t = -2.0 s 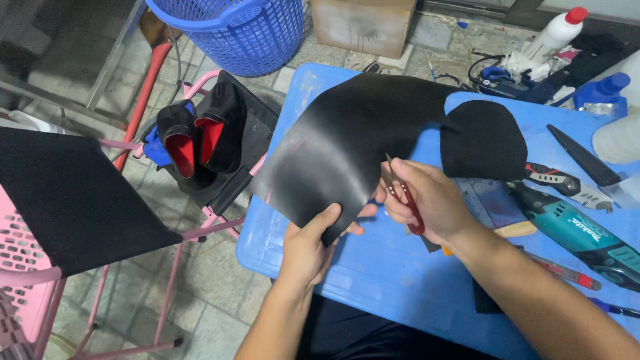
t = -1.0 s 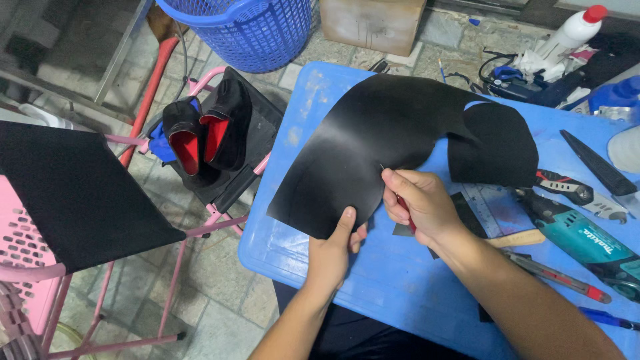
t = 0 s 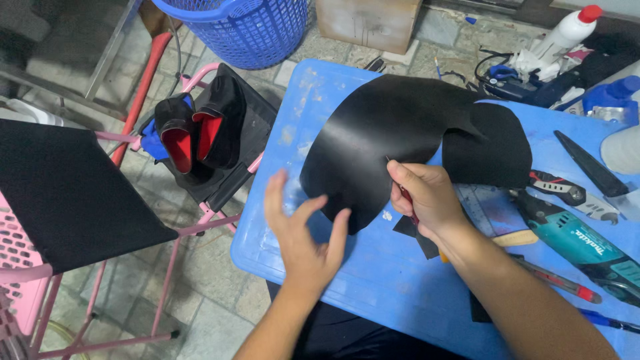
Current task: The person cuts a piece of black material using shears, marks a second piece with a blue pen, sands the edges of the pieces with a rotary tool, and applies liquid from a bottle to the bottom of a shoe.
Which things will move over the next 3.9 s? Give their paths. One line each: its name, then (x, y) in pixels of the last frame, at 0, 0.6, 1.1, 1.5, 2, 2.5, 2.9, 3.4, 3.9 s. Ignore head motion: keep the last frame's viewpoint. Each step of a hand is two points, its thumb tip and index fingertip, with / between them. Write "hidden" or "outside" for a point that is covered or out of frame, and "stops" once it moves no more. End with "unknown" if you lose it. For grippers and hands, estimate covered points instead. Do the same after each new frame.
large black leather sheet: (375, 140) (382, 148) (385, 147) (386, 145) (386, 146) (380, 148) (383, 151) (387, 150) (386, 147)
red-handled thread snips: (404, 192) (417, 196) (401, 183) (396, 180) (398, 179) (418, 182) (429, 182) (427, 184) (409, 179)
left hand: (344, 211)/(317, 195) (365, 180)/(370, 150) (366, 184)/(371, 155) (369, 189)/(375, 164) (368, 189)/(374, 155) (365, 176)/(368, 156) (365, 174)/(369, 155) (369, 176)/(374, 158) (376, 184)/(380, 168)
right hand: (394, 165)/(399, 195) (399, 170)/(408, 196) (399, 178)/(410, 202) (394, 180)/(403, 199) (395, 177)/(403, 197) (414, 168)/(409, 197) (421, 169)/(406, 192) (421, 175)/(437, 204) (404, 175)/(426, 211)

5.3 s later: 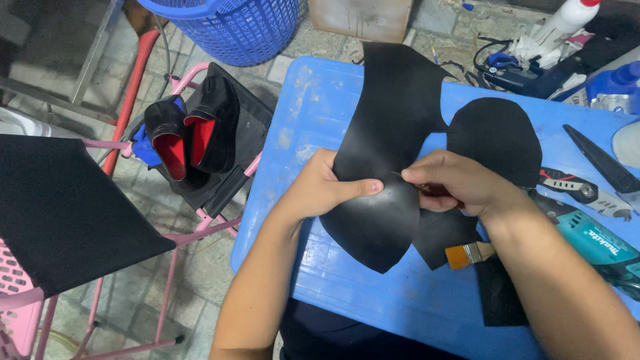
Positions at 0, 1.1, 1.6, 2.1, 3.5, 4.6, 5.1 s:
large black leather sheet: (382, 145) (376, 140) (363, 143) (396, 157) (454, 154) (448, 145) (446, 149)
red-handled thread snips: (422, 186) (423, 183) (427, 169) (492, 176) (617, 228) (416, 210) (434, 207)
left hand: (378, 188)/(381, 168) (368, 183)/(371, 166) (340, 146)/(341, 122) (354, 156)/(368, 140) (405, 192)/(383, 137) (375, 209)/(381, 190) (391, 225)/(399, 209)
right hand: (409, 172)/(419, 197) (417, 162)/(412, 193) (430, 183)/(414, 186) (456, 186)/(467, 155) (555, 230)/(604, 169) (410, 232)/(393, 225) (426, 172)/(419, 209)

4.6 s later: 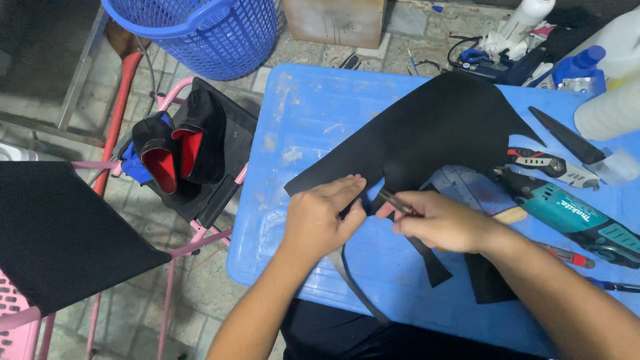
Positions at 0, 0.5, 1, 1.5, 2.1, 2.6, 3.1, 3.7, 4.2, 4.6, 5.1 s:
large black leather sheet: (420, 138) (418, 142) (426, 126) (409, 138) (412, 141) (413, 138) (420, 134) (419, 137) (420, 138) stops
red-handled thread snips: (398, 203) (415, 199) (413, 198) (415, 200) (405, 191) (402, 189) (394, 188) (391, 183) (385, 187) (386, 187) (386, 194)
left hand: (358, 205)/(362, 186) (374, 218)/(379, 201) (381, 191)/(363, 160) (372, 186)/(379, 147) (374, 190)/(381, 148) (376, 194)/(384, 144) (379, 200)/(385, 147) (384, 203)/(388, 146) (385, 210)/(391, 146) (386, 212)/(390, 146) (389, 218)/(393, 148)
right hand: (394, 225)/(379, 220) (404, 167)/(402, 203) (405, 168)/(406, 194) (401, 175)/(414, 204) (402, 181)/(412, 206) (398, 181)/(408, 206) (395, 182)/(411, 208) (392, 181)/(399, 204) (385, 184)/(400, 208) (387, 186)/(396, 210) (385, 191)/(401, 214)

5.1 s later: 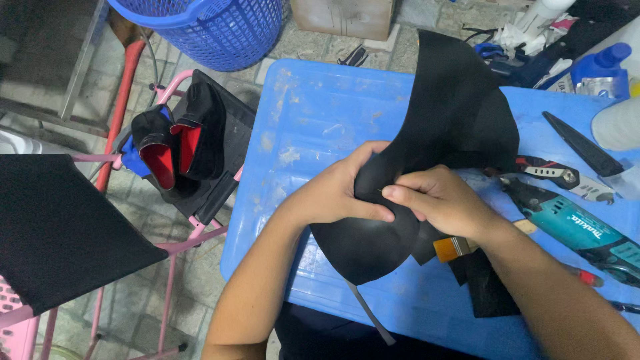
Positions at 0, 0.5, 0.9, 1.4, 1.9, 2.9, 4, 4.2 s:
large black leather sheet: (430, 142) (433, 142) (421, 124) (416, 125) (413, 124) (372, 142) (341, 89) (320, 85)
red-handled thread snips: (390, 194) (394, 183) (380, 170) (378, 173) (398, 176) (464, 107) (515, 102) (516, 109)
rounded black leather piece: hidden hidden hidden hidden hidden (454, 156) (453, 134) (438, 155)
left hand: (391, 221)/(398, 147) (376, 208)/(378, 181) (363, 187)/(366, 184) (363, 191)/(363, 190) (362, 190)/(365, 187) (301, 175)/(319, 123) (279, 125)/(289, 105) (259, 110)/(270, 86)
right hand: (389, 192)/(404, 215) (393, 183)/(406, 207) (377, 166)/(403, 196) (377, 168)/(408, 193) (382, 166)/(411, 190) (437, 141)/(468, 111) (486, 119)/(520, 105) (480, 138)/(504, 131)

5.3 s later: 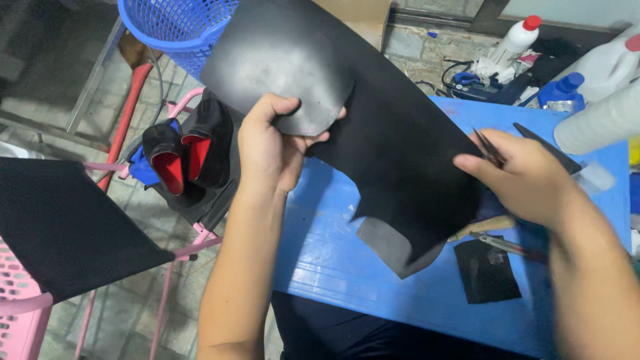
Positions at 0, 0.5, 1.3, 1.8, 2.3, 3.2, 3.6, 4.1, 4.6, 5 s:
large black leather sheet: (370, 125) (416, 200) (383, 166) (383, 167) (387, 169) (386, 165) (393, 171) (386, 182) stops
red-handled thread snips: (490, 150) (516, 188) (405, 197) (408, 192) (409, 191) (409, 191) (405, 195) stops
left hand: (292, 102)/(319, 86) (355, 167)/(365, 153) (347, 173)/(369, 166) (359, 183)/(363, 180) (367, 187)/(375, 189) (335, 173)/(273, 140) (396, 146)/(391, 127) (379, 164)/(379, 149) stops
right hand: (465, 165)/(475, 164) (490, 208)/(502, 187) (404, 168)/(386, 186) (409, 160)/(405, 183) (413, 161)/(405, 184) (418, 163)/(409, 186) (412, 166)/(401, 187) (400, 173)/(403, 195) stops

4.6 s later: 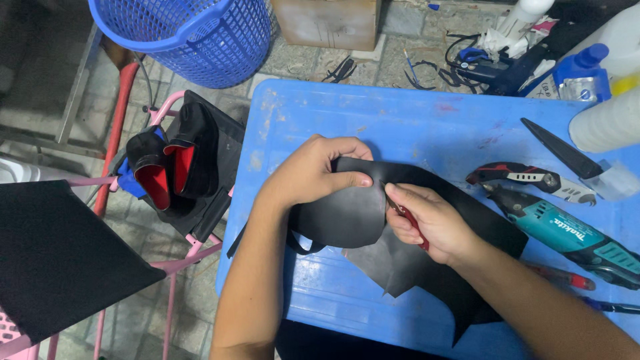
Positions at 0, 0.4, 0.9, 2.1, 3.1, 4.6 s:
large black leather sheet: (378, 202) (376, 205) (374, 210) (375, 215) (372, 220) (369, 230)
red-handled thread snips: (407, 216) (404, 216) (408, 217) (402, 221) (387, 202) (379, 203)
left hand: (368, 184)/(367, 164) (368, 185)/(367, 163) (369, 190)/(366, 174) (372, 192)/(367, 175) (367, 205)/(362, 177) (364, 218)/(358, 185)
right hand: (393, 186)/(398, 211) (394, 187)/(398, 212) (399, 183)/(403, 212) (395, 188)/(389, 208) (387, 192)/(398, 214) (377, 199)/(384, 220)

